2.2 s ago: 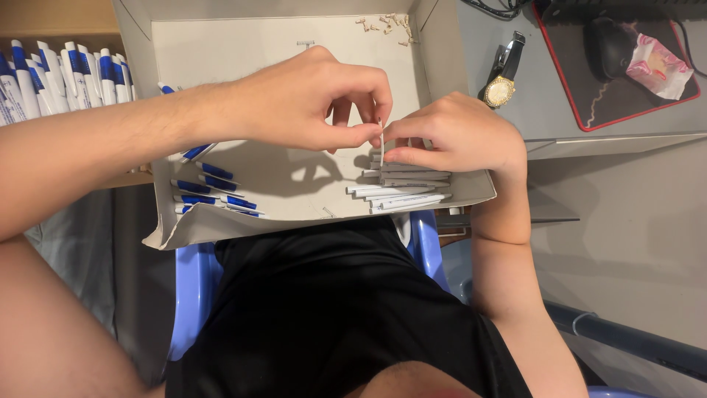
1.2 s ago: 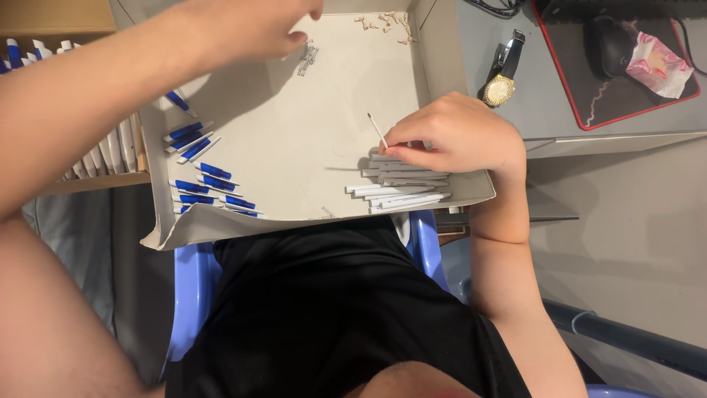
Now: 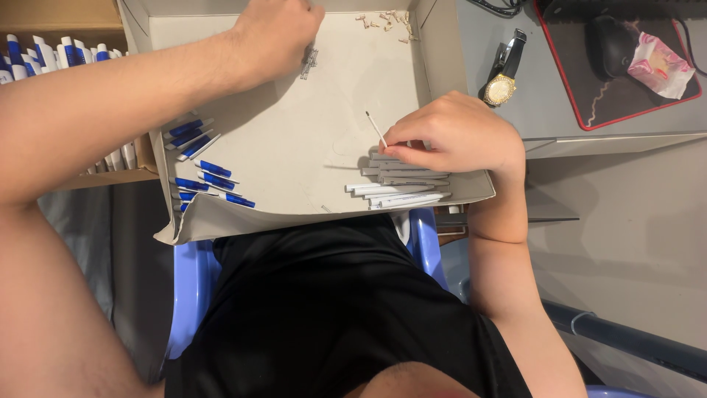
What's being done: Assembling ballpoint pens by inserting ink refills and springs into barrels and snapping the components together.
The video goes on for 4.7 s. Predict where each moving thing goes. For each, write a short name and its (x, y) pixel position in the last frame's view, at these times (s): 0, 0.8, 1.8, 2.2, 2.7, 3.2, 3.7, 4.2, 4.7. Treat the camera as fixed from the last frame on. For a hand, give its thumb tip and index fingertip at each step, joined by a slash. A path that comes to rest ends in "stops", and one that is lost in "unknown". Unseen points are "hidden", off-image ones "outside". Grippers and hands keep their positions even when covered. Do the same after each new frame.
thin white ink refill: (377, 129) (377, 129) (374, 132) (371, 130) (372, 132) (370, 134) (371, 135) (374, 140) (382, 144)
left hand: (282, 41)/(294, 36) (316, 9)/(292, 31) (313, 85)/(316, 114) (311, 87)/(309, 112) (307, 86)/(309, 117) (309, 88)/(309, 121) (307, 92)/(308, 124) (323, 102)/(318, 129) (345, 110)/(340, 136)

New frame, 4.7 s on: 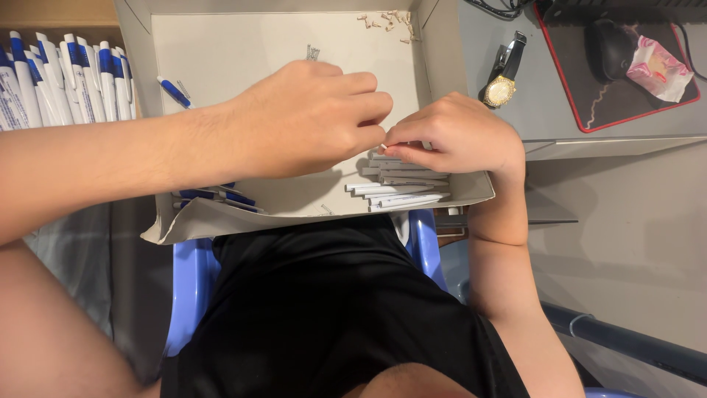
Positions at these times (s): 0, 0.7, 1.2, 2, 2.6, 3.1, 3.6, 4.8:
thin white ink refill: (382, 145) (368, 133) (355, 122) (308, 115) (306, 123) (307, 122) (309, 124) (324, 131)
small metal spring: hidden hidden (365, 123) (317, 115) (313, 123) (314, 122) (317, 125) (333, 131)
white pen barrel: hidden hidden hidden (384, 148) (384, 148) (381, 145) (381, 143) (373, 127)
left hand: (346, 110)/(341, 136) (380, 151)/(372, 145) (345, 106)/(319, 114) (298, 98)/(250, 121) (298, 108)/(248, 128) (296, 105)/(246, 129) (301, 113)/(250, 131) (310, 116)/(265, 133)
right hand: (390, 148)/(401, 156) (391, 150)/(408, 153) (393, 157)/(382, 149) (402, 156)/(410, 150) (397, 163)/(408, 154) (401, 151)/(408, 148) (397, 150)/(405, 147) (378, 125)/(350, 114)

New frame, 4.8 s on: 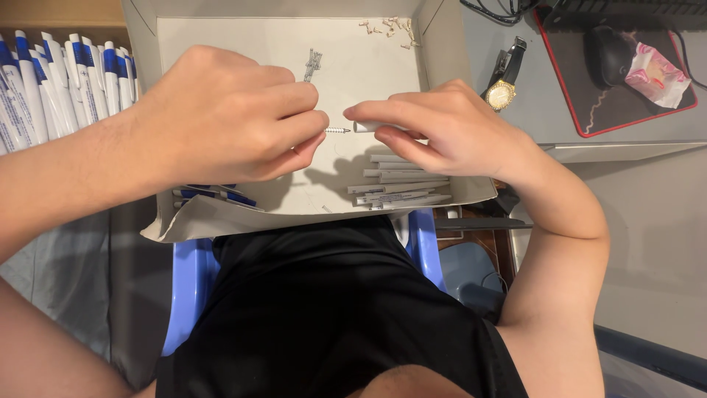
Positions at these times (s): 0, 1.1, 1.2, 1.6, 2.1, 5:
white pen barrel: (378, 127) (380, 135) (378, 136) (382, 137) (381, 142) (338, 162)
left hand: (316, 115)/(271, 131) (323, 114)/(287, 129) (325, 118)/(294, 128) (330, 116)/(308, 127) (320, 113)/(306, 138) (317, 122)/(304, 145)
right hand: (382, 125)/(356, 114) (373, 136)/(360, 120) (370, 138)/(357, 121) (363, 142)/(356, 122) (360, 148)/(356, 130) unknown

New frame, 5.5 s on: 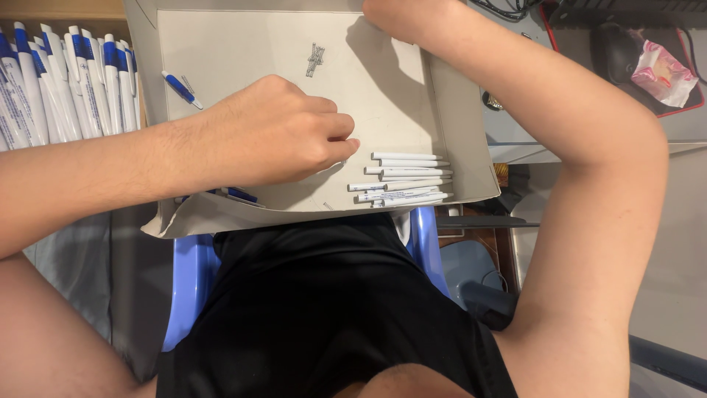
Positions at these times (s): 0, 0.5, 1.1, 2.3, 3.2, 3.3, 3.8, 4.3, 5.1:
left hand: (310, 114)/(311, 144) (308, 115)/(312, 143) (354, 136)/(318, 143) (342, 153)/(330, 156) (337, 154)/(328, 158) (336, 153)/(329, 157) (338, 156)/(313, 156) (337, 154)/(312, 152) (254, 102)/(239, 101)

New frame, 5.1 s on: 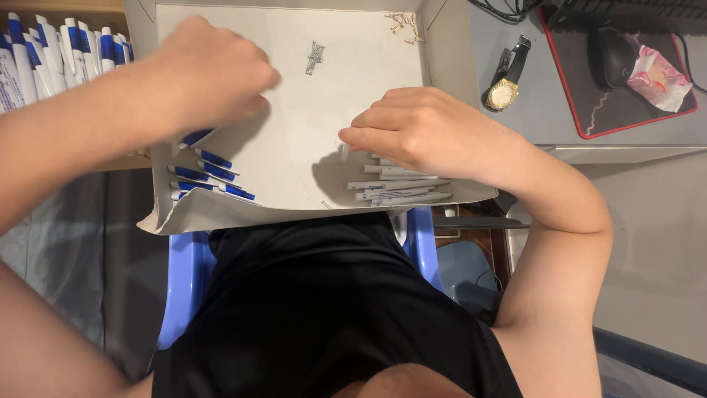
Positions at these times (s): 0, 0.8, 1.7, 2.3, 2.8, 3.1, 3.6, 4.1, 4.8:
white pen barrel: (346, 149) hidden hidden hidden hidden hidden hidden (365, 142) (380, 138)
blue pen top with white clip: (180, 82) (180, 82) (198, 86) (207, 85) (295, 76) (334, 132) (343, 146) (341, 137) (337, 135)
left hand: (254, 97)/(239, 96) (155, 57)/(164, 72) (166, 64)/(165, 78) (174, 67)/(173, 79) (269, 76)/(260, 73) (314, 144)/(316, 130) (320, 151)/(314, 144) (331, 137)/(319, 135) (328, 139)/(323, 130)
right hand: (362, 135)/(351, 135) (357, 144)/(337, 136) (371, 160)/(343, 149) (366, 159)/(340, 159) (394, 160)/(345, 169) (383, 153)/(354, 150) (373, 159)/(363, 142) (359, 146)/(355, 134) (358, 141)/(357, 131)

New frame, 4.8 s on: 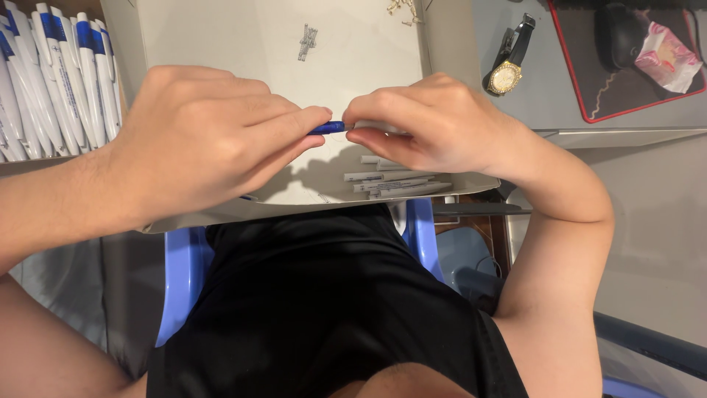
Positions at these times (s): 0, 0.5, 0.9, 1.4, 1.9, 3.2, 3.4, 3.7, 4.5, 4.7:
white pen barrel: (376, 127) (373, 126) (369, 127) (369, 126) hidden (347, 109) stops
blue pen top with white clip: (326, 128) (325, 126) (329, 126) (332, 130) hidden (271, 113) stops
left hand: (320, 130)/(315, 121) (319, 122)/(308, 119) (314, 113)/(294, 131) (321, 115)/(293, 140) (328, 123)/(296, 142) (292, 124)/(296, 106) stops
right hand: (353, 131)/(351, 121) (344, 134)/(345, 109) (346, 139)/(355, 113) (337, 140)/(365, 110) (331, 136)/(363, 115) (386, 112)/(386, 126) (387, 115)/(388, 129) (389, 117)/(396, 137) (389, 131)/(380, 117) (395, 119)/(392, 121)

